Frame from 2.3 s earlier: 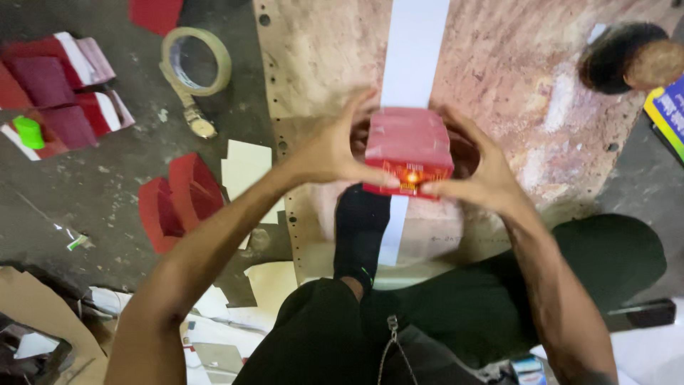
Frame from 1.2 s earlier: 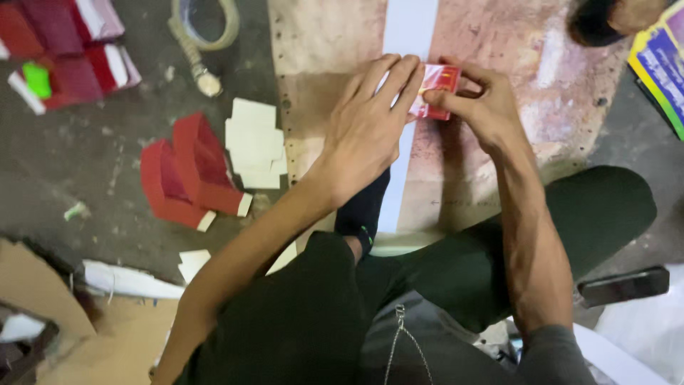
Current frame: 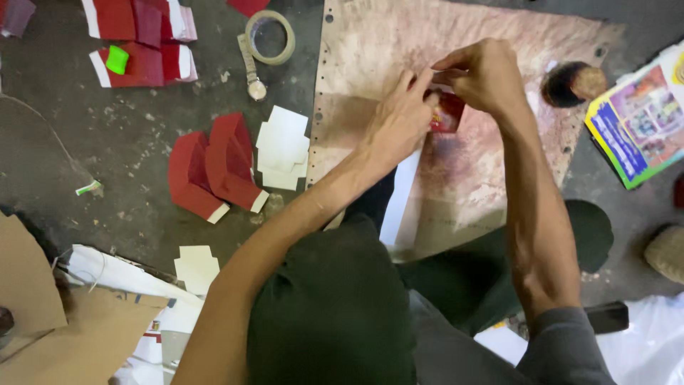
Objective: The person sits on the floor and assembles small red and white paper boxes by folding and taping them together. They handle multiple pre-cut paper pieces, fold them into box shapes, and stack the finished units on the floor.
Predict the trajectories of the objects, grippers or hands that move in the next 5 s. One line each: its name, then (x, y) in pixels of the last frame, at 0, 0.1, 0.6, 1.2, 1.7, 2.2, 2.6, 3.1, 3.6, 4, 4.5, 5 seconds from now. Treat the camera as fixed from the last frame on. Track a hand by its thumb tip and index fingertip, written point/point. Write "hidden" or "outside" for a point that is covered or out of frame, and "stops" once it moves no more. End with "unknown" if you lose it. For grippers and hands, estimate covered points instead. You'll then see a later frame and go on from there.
small red box: (442, 111) (442, 106) (427, 112) (438, 112) (429, 111) (439, 114) (455, 138) (434, 107) (445, 125) (426, 178) (432, 133) (430, 127)
white paper strip: (407, 171) (407, 169) (401, 173) (424, 174) (423, 171) (414, 180) (451, 132) (440, 146) (443, 129) (421, 178) (428, 135) (427, 127)
colorful book: (641, 118) (641, 118) (641, 118) (677, 130) (632, 128) stops
left hand: (414, 120)/(425, 103) (414, 118)/(423, 108) (405, 125)/(431, 92) (423, 129)/(441, 105) (430, 122)/(444, 98) (424, 134)/(439, 111) (433, 150)/(446, 127) (434, 120)/(440, 106) (425, 127)/(427, 98) (413, 197)/(432, 126) (409, 160)/(426, 102) (413, 153)/(420, 102)
right hand: (438, 77)/(439, 58) (437, 83)/(435, 69) (429, 122)/(472, 85) (601, 136)/(672, 124) (554, 164)/(611, 137) (419, 244)/(398, 220) (469, 144)/(469, 115) (459, 112)/(445, 84) (463, 141)/(450, 102) (432, 196)/(435, 169) (438, 174)/(433, 158) (428, 94)/(484, 45)

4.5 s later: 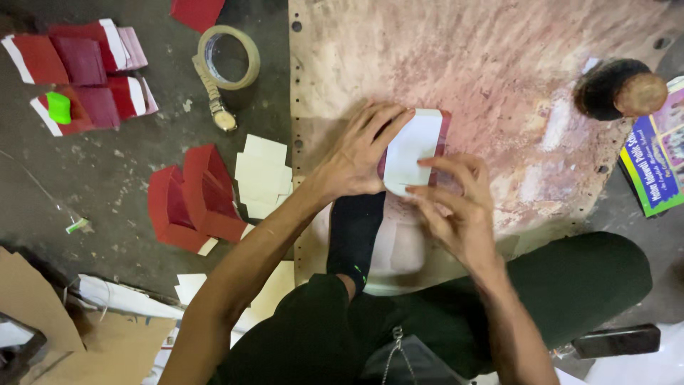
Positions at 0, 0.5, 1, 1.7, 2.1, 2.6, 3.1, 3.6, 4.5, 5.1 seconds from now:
small red box: (415, 152) (416, 140) (421, 136) (423, 146) (412, 112) (413, 126) (399, 122) (394, 123) (400, 122) (399, 128)
white paper strip: (411, 152) (414, 138) (420, 134) (430, 104) (420, 109) (408, 116) (395, 123) (393, 123) (396, 122) (396, 129)
red paper piece with white tab: outside outside outside outside outside outside outside (456, 23) (461, 35) (473, 18)
left hand: (393, 176)/(408, 114) (398, 168)/(403, 111) (417, 160)/(434, 88) (407, 134)/(406, 81) (403, 147)/(404, 88) (392, 154)/(401, 86) (384, 157)/(396, 75) (391, 155)/(391, 79) (381, 162)/(391, 85) (389, 164)/(391, 89)
right hand: (419, 201)/(412, 186) (400, 117)/(469, 59) (427, 108)/(492, 56) (363, 135)/(440, 60) (374, 120)/(466, 74) (354, 50)/outside outside (432, 44)/outside (597, 106)/(663, 71) (446, 64)/(467, 23)

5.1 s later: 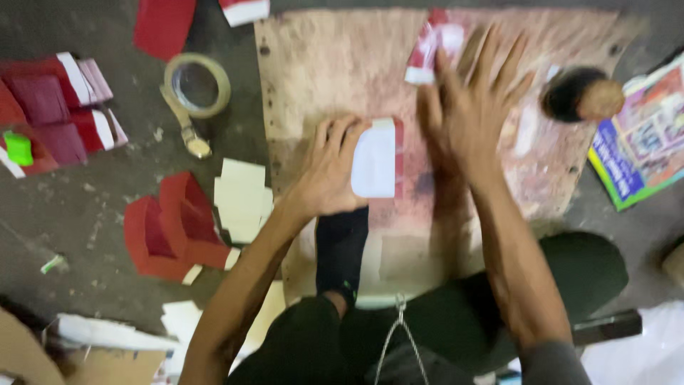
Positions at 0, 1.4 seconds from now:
white paper strip: (373, 159) (372, 124)
red paper piece with white tab: (434, 48) (369, 143)
right hand: (414, 90)/(429, 49) (339, 159)/(421, 104)

